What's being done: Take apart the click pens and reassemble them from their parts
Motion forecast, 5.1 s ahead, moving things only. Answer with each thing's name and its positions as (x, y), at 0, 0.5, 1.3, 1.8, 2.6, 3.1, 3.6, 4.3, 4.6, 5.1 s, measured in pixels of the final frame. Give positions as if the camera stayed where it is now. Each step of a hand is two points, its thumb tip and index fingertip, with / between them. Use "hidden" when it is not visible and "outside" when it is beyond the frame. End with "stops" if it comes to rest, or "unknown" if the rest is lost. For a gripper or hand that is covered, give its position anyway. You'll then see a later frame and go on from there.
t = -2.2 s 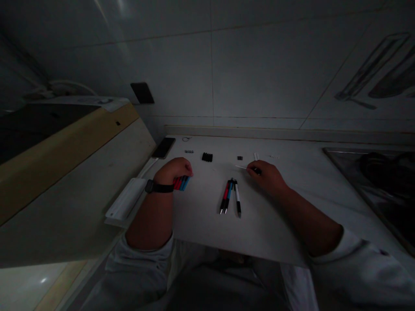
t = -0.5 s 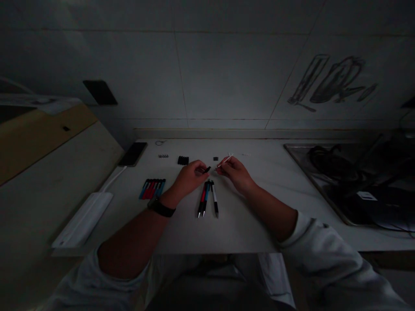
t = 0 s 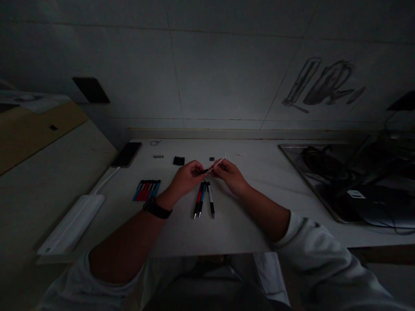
black pen grip section: (204, 171) (201, 170) (202, 170) (202, 170) (192, 157) (191, 157) (190, 157) (193, 160) (198, 166) (205, 166)
white ink refill: (218, 163) (231, 159) stops
small pen spring: hidden hidden hidden hidden (197, 159) (226, 128) (214, 157) stops
left hand: (206, 175)/(203, 172) (206, 173)/(201, 171) (205, 174)/(202, 171) (205, 174)/(201, 171) (197, 161)/(191, 159) (196, 161)/(191, 158) (196, 160)/(191, 158) (197, 163)/(195, 160) (202, 169)/(203, 166) (200, 168)/(201, 166)
right hand: (214, 166)/(216, 167) (235, 157)/(234, 153) (234, 162)/(231, 159) (233, 162)/(230, 159) (199, 156)/(200, 157) (229, 127)/(226, 126) (218, 156)/(216, 155) (215, 141)/(213, 142) (205, 165)/(205, 168) (211, 166)/(211, 171)

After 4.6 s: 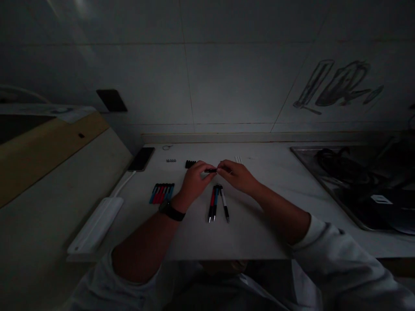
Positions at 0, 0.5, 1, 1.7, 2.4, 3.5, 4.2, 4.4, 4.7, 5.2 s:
black pen grip section: (211, 170) (218, 170) (219, 170) (219, 170) (223, 168) (220, 172) (221, 175) (220, 174) (202, 162) (197, 165)
silver pen tip: hidden (211, 170) (212, 170) (212, 169) (190, 158) (167, 163) stops
left hand: (215, 173)/(216, 170) (213, 172)/(214, 170) (213, 171)/(213, 172) (212, 170)/(211, 171) (190, 159)/(190, 159) (166, 163)/(167, 163) (219, 184)/(228, 174) (216, 183)/(226, 171) (202, 169)/(205, 159) (197, 170)/(201, 165)
right hand: (218, 169)/(218, 172) (224, 169)/(223, 175) (221, 174)/(222, 170) (220, 174)/(221, 170) (225, 170)/(224, 168) (222, 175)/(219, 172) (221, 174)/(220, 164) (221, 173)/(221, 164) (223, 170)/(222, 164) (223, 172)/(219, 170)

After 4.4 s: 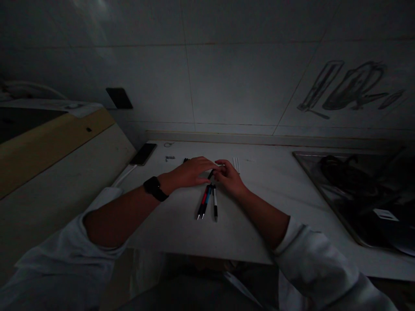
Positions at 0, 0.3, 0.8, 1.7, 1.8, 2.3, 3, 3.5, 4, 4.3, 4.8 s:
black pen grip section: (211, 174) (198, 161) (194, 164) (194, 163) (194, 162) (194, 162) (194, 162) (194, 162) (194, 162) (194, 162) hidden
left hand: (209, 182)/(219, 171) (199, 168)/(203, 158) (195, 168)/(199, 164) (208, 175)/(211, 174) (212, 175)/(214, 174) (212, 175)/(212, 175) (209, 173)/(210, 174) (209, 174)/(210, 174) (208, 173)/(209, 174) (207, 171)/(209, 169) (206, 171)/(209, 168)
right hand: (214, 173)/(216, 164) (217, 170)/(217, 164) (217, 172)/(214, 170) (217, 172)/(215, 170) (217, 171)/(216, 171) (212, 176)/(213, 174) (262, 157)/(260, 156) (259, 162)/(258, 161) (261, 162)/(260, 159) (250, 158)/(250, 155) (217, 196)/(217, 179)

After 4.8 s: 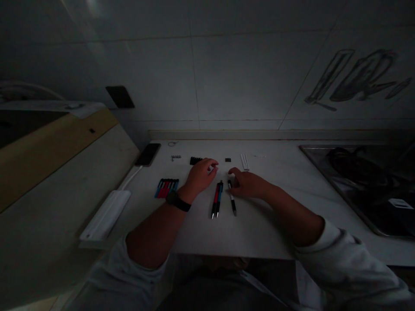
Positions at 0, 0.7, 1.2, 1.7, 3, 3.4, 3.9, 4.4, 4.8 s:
white click pen barrel: (231, 192) (223, 173) (220, 164) (221, 164) (220, 166) (220, 166) (211, 158) (208, 168) (206, 165)
black pen grip section: (233, 206) (234, 175) (233, 165) (236, 164) (235, 170) (236, 169) (242, 166) (240, 169) (239, 170)
left hand: (216, 168)/(218, 165) (219, 173)/(221, 171) (212, 166)/(213, 164) (213, 166)/(213, 165) (213, 167)/(213, 165) (213, 167)/(214, 165) (203, 157)/(204, 152) (205, 165)/(204, 160) (202, 161)/(202, 157)
right hand: (228, 193)/(226, 176) (229, 176)/(226, 164) (234, 163)/(233, 170) (232, 166)/(232, 164) (230, 172)/(230, 169) (230, 170)/(229, 169) (235, 165)/(234, 166) (234, 169)/(232, 170) (233, 169)/(232, 170)

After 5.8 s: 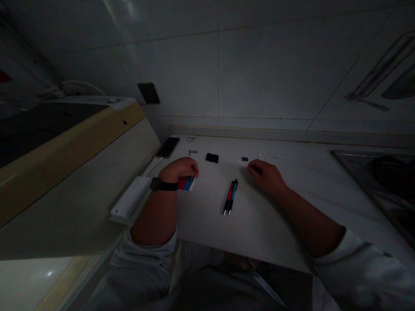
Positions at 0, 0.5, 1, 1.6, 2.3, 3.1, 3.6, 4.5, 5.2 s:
black pen grip section: (256, 169) (247, 173) (241, 171) (234, 168) (231, 165) (231, 164) (231, 164) (233, 162) (228, 155)
white ink refill: (243, 164) (248, 157) (252, 162) (254, 161) (282, 143) (268, 163) (267, 164) hidden hidden
small pen spring: hidden hidden hidden hidden hidden hidden hidden (243, 165) (249, 157)
left hand: (196, 177)/(196, 175) (216, 168)/(215, 167) (242, 177)/(239, 173) (237, 172)/(234, 169) (237, 169)/(232, 165) (236, 168)/(231, 164) (237, 168)/(231, 164) (238, 166)/(234, 163) (232, 158)/(230, 159)
right hand: (249, 169)/(248, 170) (246, 165)/(247, 166) (246, 165)/(248, 167) (251, 161)/(253, 163) (278, 150)/(280, 144) (272, 163)/(270, 160) (270, 164)/(267, 161) (247, 163)/(246, 164) (251, 156)/(250, 157)

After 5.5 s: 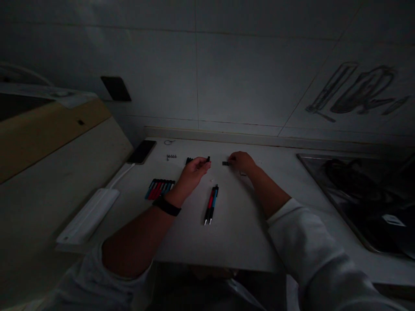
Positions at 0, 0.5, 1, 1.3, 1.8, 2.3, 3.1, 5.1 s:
black pen grip section: (207, 160) (207, 159) (207, 159) (211, 164) (220, 171) stops
left hand: (211, 163)/(210, 164) (211, 163)/(209, 164) (210, 162)/(209, 164) (213, 167)/(212, 164) (216, 176)/(214, 168) (214, 173)/(213, 175) (213, 172)/(213, 173) unknown
right hand: (230, 161)/(229, 161) (231, 163)/(231, 162) (232, 161)/(231, 161) (228, 154)/(227, 156) (226, 168)/(226, 175) (225, 171)/(224, 175) (224, 170)/(224, 175) (223, 174)/(221, 171)

